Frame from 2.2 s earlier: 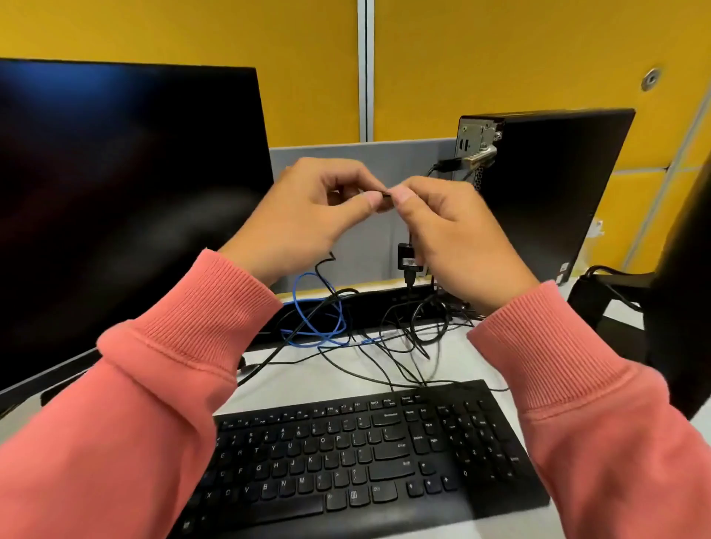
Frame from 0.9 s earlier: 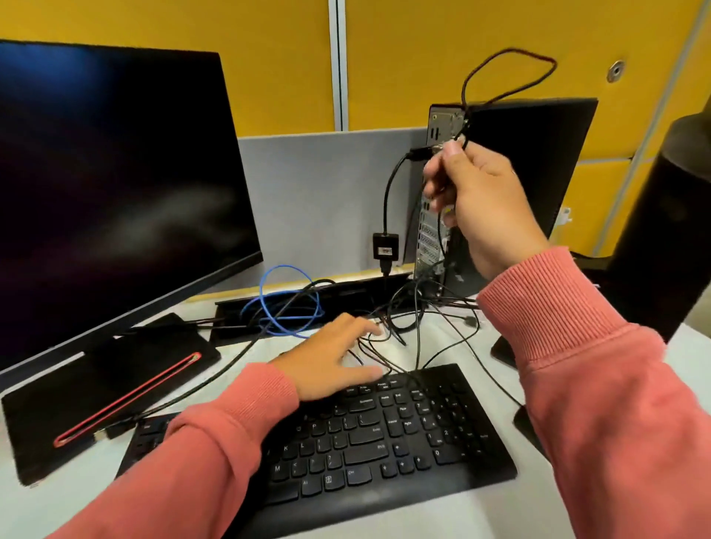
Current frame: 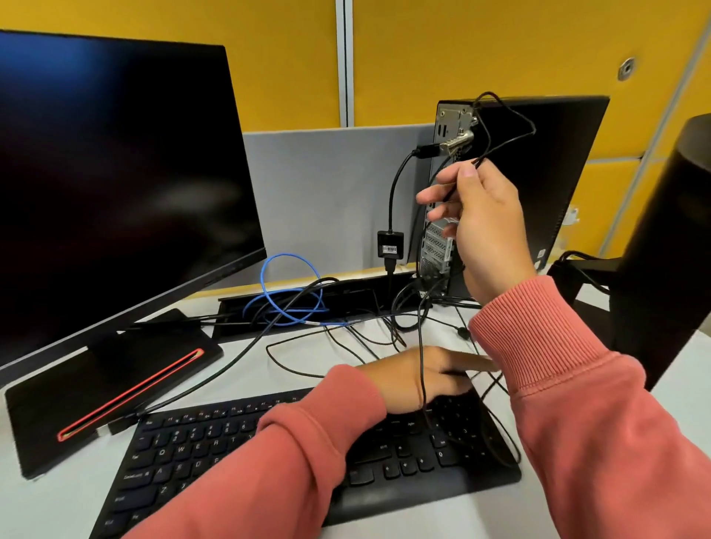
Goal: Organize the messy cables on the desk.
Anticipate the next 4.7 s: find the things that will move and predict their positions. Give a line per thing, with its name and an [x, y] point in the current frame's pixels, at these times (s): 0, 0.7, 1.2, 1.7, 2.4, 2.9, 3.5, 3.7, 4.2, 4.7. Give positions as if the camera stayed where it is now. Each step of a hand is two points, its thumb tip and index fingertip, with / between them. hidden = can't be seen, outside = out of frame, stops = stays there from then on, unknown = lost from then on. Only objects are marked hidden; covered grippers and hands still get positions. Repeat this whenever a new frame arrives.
thin black USB cable: [461, 178] [471, 179] [435, 233] [414, 287] [371, 296] [382, 284] [374, 315] [371, 320] [369, 321] [338, 270]
left hand: [445, 379]/[455, 377] [414, 361]/[419, 356] [356, 341]/[382, 354] [361, 298]/[376, 278] [354, 284]/[360, 261] [368, 282]/[377, 269] [366, 294]/[371, 288] [362, 297]/[364, 291] [353, 291]/[359, 281] [274, 219]/[286, 212]
right hand: [472, 170]/[442, 178] [481, 174]/[448, 181] [446, 222]/[422, 224] [442, 259]/[422, 261] [395, 303]/[383, 253] [355, 304]/[358, 263] [371, 323]/[379, 348] [372, 328]/[378, 352] [371, 330]/[378, 357] [406, 305]/[416, 331]

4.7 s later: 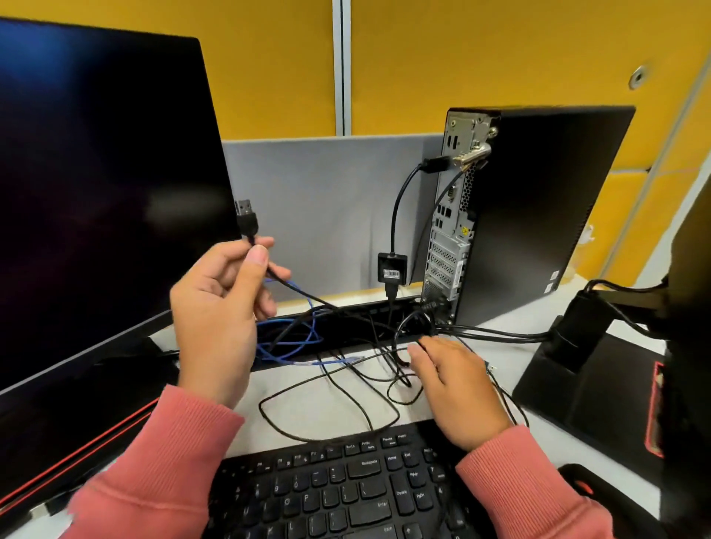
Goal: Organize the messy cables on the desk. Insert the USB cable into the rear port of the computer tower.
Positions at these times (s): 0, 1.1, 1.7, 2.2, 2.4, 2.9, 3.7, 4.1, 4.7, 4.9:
thin black USB cable: [333, 308] [368, 286] [389, 280] [411, 221] [414, 219] [419, 218] [419, 216] [421, 219] [426, 233] [420, 224]
left hand: [257, 250]/[271, 242] [365, 293]/[370, 282] [385, 283]/[392, 276] [406, 231]/[412, 224] [411, 229]/[415, 217] [415, 222]/[421, 219] [413, 226]/[420, 215] [414, 223]/[422, 214] [420, 243]/[415, 205] [413, 231]/[418, 212]
right hand: [412, 344]/[425, 377] [444, 387]/[432, 339] [418, 334]/[418, 344] [508, 114]/[499, 104] [495, 102]/[475, 115] stops

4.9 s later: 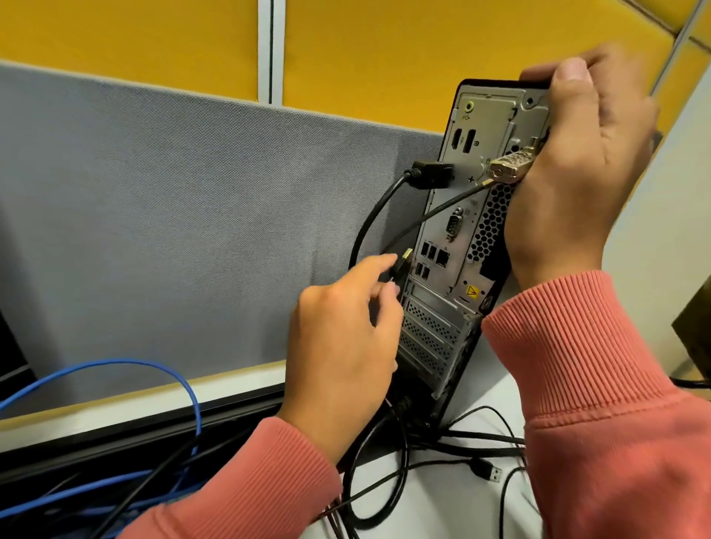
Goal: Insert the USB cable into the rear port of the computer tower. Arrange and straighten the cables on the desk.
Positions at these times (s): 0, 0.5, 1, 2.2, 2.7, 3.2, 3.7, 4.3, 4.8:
thin black USB cable: [400, 271] [409, 277] [411, 279] [420, 260] [428, 254] [428, 252] [455, 375] hidden hidden
left hand: [388, 284]/[397, 250] [395, 283]/[413, 265] [399, 280]/[410, 278] [400, 266]/[416, 260] [413, 252]/[427, 250] [411, 257]/[425, 249] [405, 345]/[411, 265] outside outside
right hand: [584, 69]/[527, 89] [586, 63]/[528, 85] [582, 65]/[527, 90] [582, 67]/[526, 88] [580, 69]/[524, 90] [566, 77]/[519, 94] [562, 86]/[538, 90] [414, 431]/[406, 313] outside

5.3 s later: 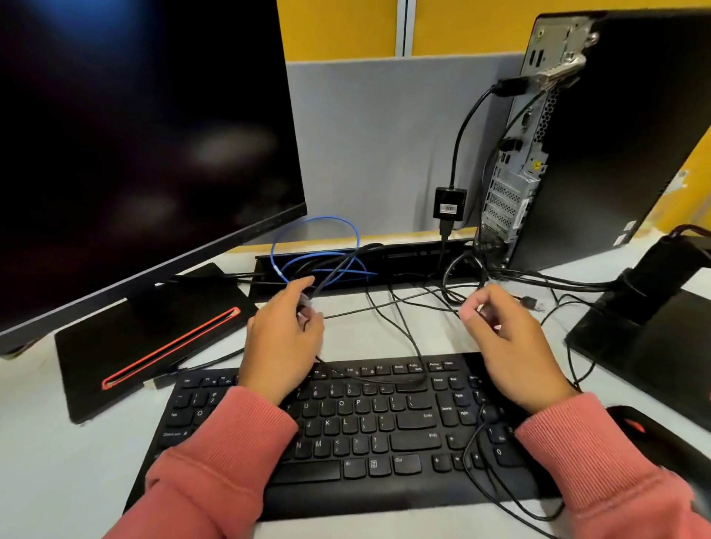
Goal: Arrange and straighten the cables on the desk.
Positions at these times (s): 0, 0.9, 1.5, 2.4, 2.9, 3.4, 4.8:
thin black USB cable: [389, 311] [406, 305] [389, 281] [329, 209] [341, 150] [405, 246] [379, 217]
blue network cable: [317, 258] [317, 258] [317, 258] [317, 258] [317, 258] hidden [354, 240]
left hand: [318, 311]/[315, 274] [366, 319]/[375, 291] [333, 286]/[344, 270] [308, 227]/[306, 179] [302, 103]/[309, 52] [427, 247]/[442, 188] [332, 235]/[336, 227]
right hand: [462, 310]/[463, 315] [484, 282]/[476, 262] [460, 304]/[453, 289] [422, 338]/[420, 327] [374, 284]/[364, 281] [409, 216]/[400, 223] [458, 225]/[455, 223]

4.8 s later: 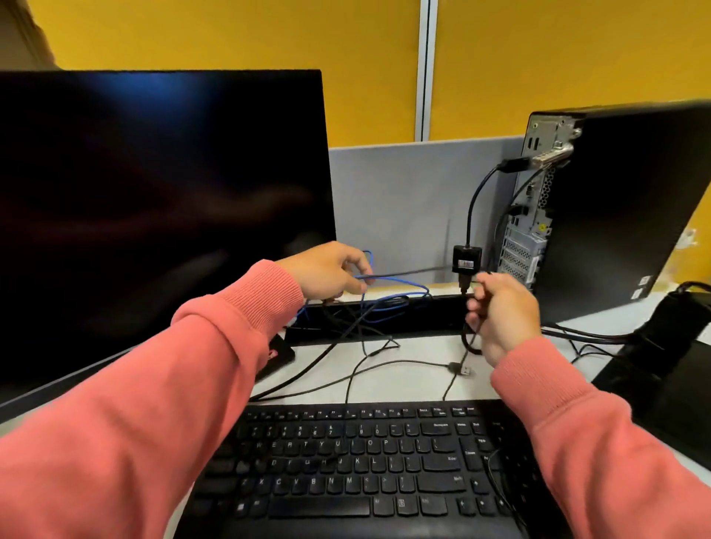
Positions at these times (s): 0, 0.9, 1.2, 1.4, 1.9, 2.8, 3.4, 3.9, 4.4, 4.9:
thin black USB cable: [405, 272] [426, 196] [416, 206] [408, 212] [445, 197] [403, 237] [406, 207] [424, 223] [424, 231] [399, 216]
blue network cable: [383, 291] [418, 308] [410, 334] stops
left hand: [365, 287]/[368, 280] [409, 196]/[416, 189] [388, 198]/[392, 189] [374, 203]/[379, 199] [444, 197]/[443, 211] [390, 282]/[391, 259] [388, 214]/[392, 229] [408, 245]/[390, 270] [353, 234]/[349, 268] [297, 202]/[307, 233]
right hand: [476, 280]/[474, 279] [488, 227]/[484, 240] [499, 246]/[520, 259] [521, 266]/[530, 273] [433, 219]/[451, 158] [528, 190]/[504, 211] [504, 245]/[500, 205] [383, 261]/[381, 227] [434, 239]/[458, 240] [537, 180]/[502, 216]

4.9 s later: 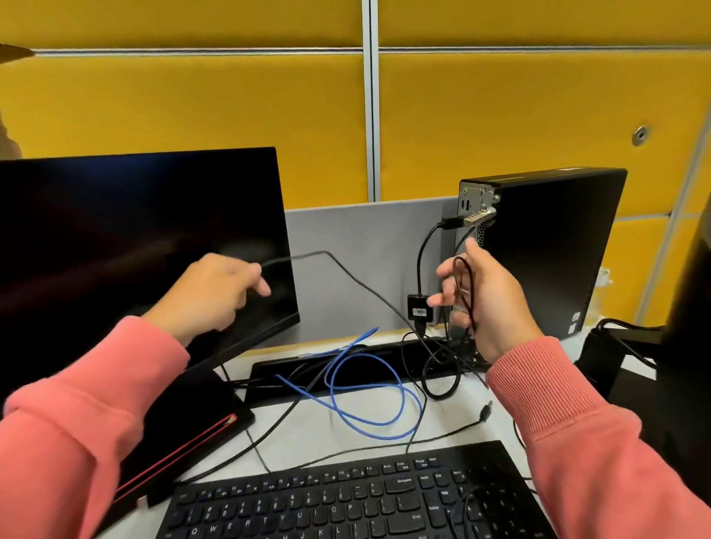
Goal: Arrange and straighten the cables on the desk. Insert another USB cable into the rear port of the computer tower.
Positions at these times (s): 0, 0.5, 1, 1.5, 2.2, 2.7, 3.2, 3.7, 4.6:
thin black USB cable: [350, 276] [395, 192] hidden hidden hidden [325, 300] [347, 314] [373, 285] [397, 303]
left hand: [253, 265]/[264, 294] [366, 204]/[366, 231] unknown
right hand: [466, 241]/[440, 272] [379, 247]/[382, 215] unknown

